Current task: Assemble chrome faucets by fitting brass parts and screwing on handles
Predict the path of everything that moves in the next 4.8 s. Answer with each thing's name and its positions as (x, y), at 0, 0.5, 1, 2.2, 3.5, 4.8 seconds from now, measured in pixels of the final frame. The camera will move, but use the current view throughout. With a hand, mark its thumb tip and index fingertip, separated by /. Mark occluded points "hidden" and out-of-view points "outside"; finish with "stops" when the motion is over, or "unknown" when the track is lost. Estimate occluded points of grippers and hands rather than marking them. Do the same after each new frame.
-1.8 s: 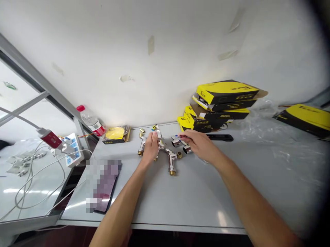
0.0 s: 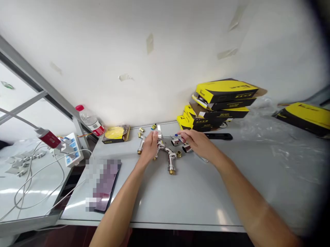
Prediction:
screwdriver with red and blue handle: (179, 135) (190, 133) (189, 131) (205, 138) (194, 135) (191, 136)
chrome lever handle: (159, 133) (159, 133) (168, 134) (176, 140) stops
left hand: (156, 131)/(158, 140) (156, 131)/(157, 139) (165, 136)/(169, 133) (141, 138)/(141, 132) (144, 135)/(145, 130) (143, 134)/(144, 129)
right hand: (181, 134)/(176, 135) (186, 136)/(182, 132) (177, 137)/(187, 139) (205, 140)/(203, 137) (192, 136)/(192, 137) (189, 137)/(189, 138)

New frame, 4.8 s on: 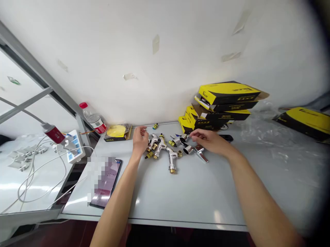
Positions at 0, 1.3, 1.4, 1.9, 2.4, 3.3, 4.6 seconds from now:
screwdriver with red and blue handle: (193, 137) (218, 141) stops
chrome faucet body with brass spout: (160, 147) (171, 152) (175, 149) (173, 136) (174, 138) (174, 137) (174, 143)
chrome faucet body with brass thread: (172, 158) (182, 165) (187, 161) stops
left hand: (145, 133)/(146, 128) (161, 146)/(164, 139) (162, 145)/(165, 138) (165, 139)/(163, 127) (170, 137)/(170, 140) (169, 136)/(168, 139) (174, 144)/(172, 151)
right hand: (191, 137)/(190, 138) (174, 150)/(167, 146) (180, 146)/(169, 143) (174, 137)/(171, 132) (175, 140)/(173, 137) (174, 140)/(174, 137) (178, 145)/(174, 142)

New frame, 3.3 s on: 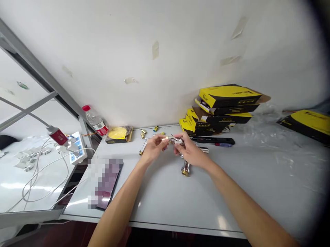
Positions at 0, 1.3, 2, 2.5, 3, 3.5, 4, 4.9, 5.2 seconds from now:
chrome faucet body with brass spout: (174, 140) (174, 145) (168, 162) stops
brass valve cartridge with yellow band: (169, 142) (169, 142) (169, 142) (175, 144) (180, 140) (184, 134) (193, 131) (198, 136) (189, 141)
left hand: (169, 138)/(168, 141) (174, 147)/(172, 153) (162, 140)/(163, 139) (167, 153)/(168, 157) (155, 143)/(156, 137) (147, 139)/(148, 136) (144, 137)/(146, 134) (152, 142)/(150, 136) (154, 139)/(155, 135)
right hand: (175, 142)/(174, 139) (179, 148)/(174, 145) (169, 145)/(169, 147) (178, 146)/(176, 144) (176, 141)/(173, 136) (181, 132)/(184, 138) (194, 124)/(192, 128) (194, 138)/(193, 136) (189, 142)/(187, 141)

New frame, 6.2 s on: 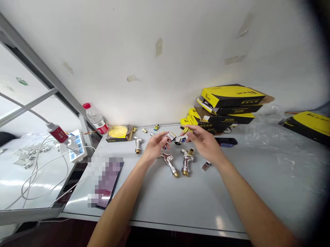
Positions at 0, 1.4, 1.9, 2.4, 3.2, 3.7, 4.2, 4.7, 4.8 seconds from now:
chrome faucet body with brass spout: (170, 162) (173, 160) (168, 136) (165, 128) (162, 137) (168, 139) (170, 142) stops
chrome lever handle: (171, 137) (182, 136) (184, 130) (193, 124) (193, 126) (183, 130) (181, 132) (176, 136) (176, 136)
brass valve cartridge with yellow band: (185, 130) (179, 142) (179, 136) (187, 129) (186, 131) (178, 135) (175, 136) hidden hidden
left hand: (169, 137)/(171, 135) (169, 158)/(170, 155) (165, 135)/(162, 137) (173, 133)/(168, 131) (161, 134)/(163, 136) (174, 143)/(173, 138) (171, 140)/(170, 140) stops
right hand: (185, 133)/(180, 128) (182, 137)/(178, 132) (184, 133)/(182, 128) (193, 128)/(193, 124) (195, 131)/(192, 125) (184, 135)/(185, 129) (180, 136)/(182, 131) (175, 140)/(175, 131) (176, 141)/(173, 134)

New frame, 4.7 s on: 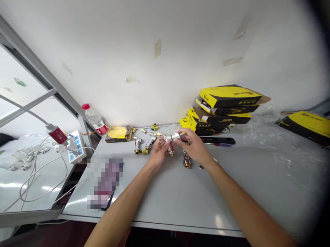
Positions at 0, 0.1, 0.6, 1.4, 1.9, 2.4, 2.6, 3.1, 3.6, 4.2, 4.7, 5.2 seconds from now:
chrome faucet body with brass spout: (168, 143) (168, 143) (168, 142) (170, 143) (170, 144) (169, 143) (169, 142) (167, 143) (169, 147) (161, 153) (157, 161) (156, 168)
chrome lever handle: (176, 137) (175, 137) (176, 140) (178, 141) (177, 139) (177, 139) (178, 143) (175, 142) (177, 142) (171, 154) (166, 166) (166, 166)
left hand: (170, 141)/(168, 141) (170, 141)/(168, 141) (170, 141)/(168, 140) (173, 142)/(169, 142) (173, 143)/(170, 143) (172, 142)/(168, 142) (173, 143)/(168, 143) (170, 144)/(167, 144) (176, 143)/(176, 147) (170, 151)/(166, 155) (163, 158)/(156, 164) (150, 134)/(150, 141)
right hand: (174, 140)/(175, 132) (175, 141)/(172, 134) (180, 142)/(174, 137) (180, 136)/(176, 134) (180, 136)/(178, 130) (177, 138)/(175, 136) (179, 136)/(178, 136) (174, 142)/(174, 142) (181, 132)/(178, 139) (160, 127)/(162, 127) (165, 130)/(163, 130) (161, 134)/(162, 133)

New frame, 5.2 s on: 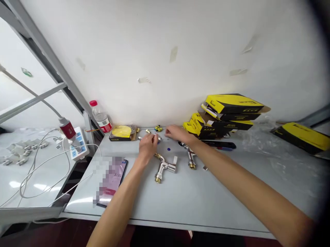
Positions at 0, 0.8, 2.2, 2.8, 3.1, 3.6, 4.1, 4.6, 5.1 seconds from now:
screwdriver with red and blue handle: (223, 148) (223, 148) (222, 148) (228, 149) (202, 137) (190, 134) stops
left hand: (157, 135)/(157, 142) (159, 136)/(160, 141) (171, 155)/(172, 156) (163, 150)/(167, 148) (165, 152)/(166, 153) stops

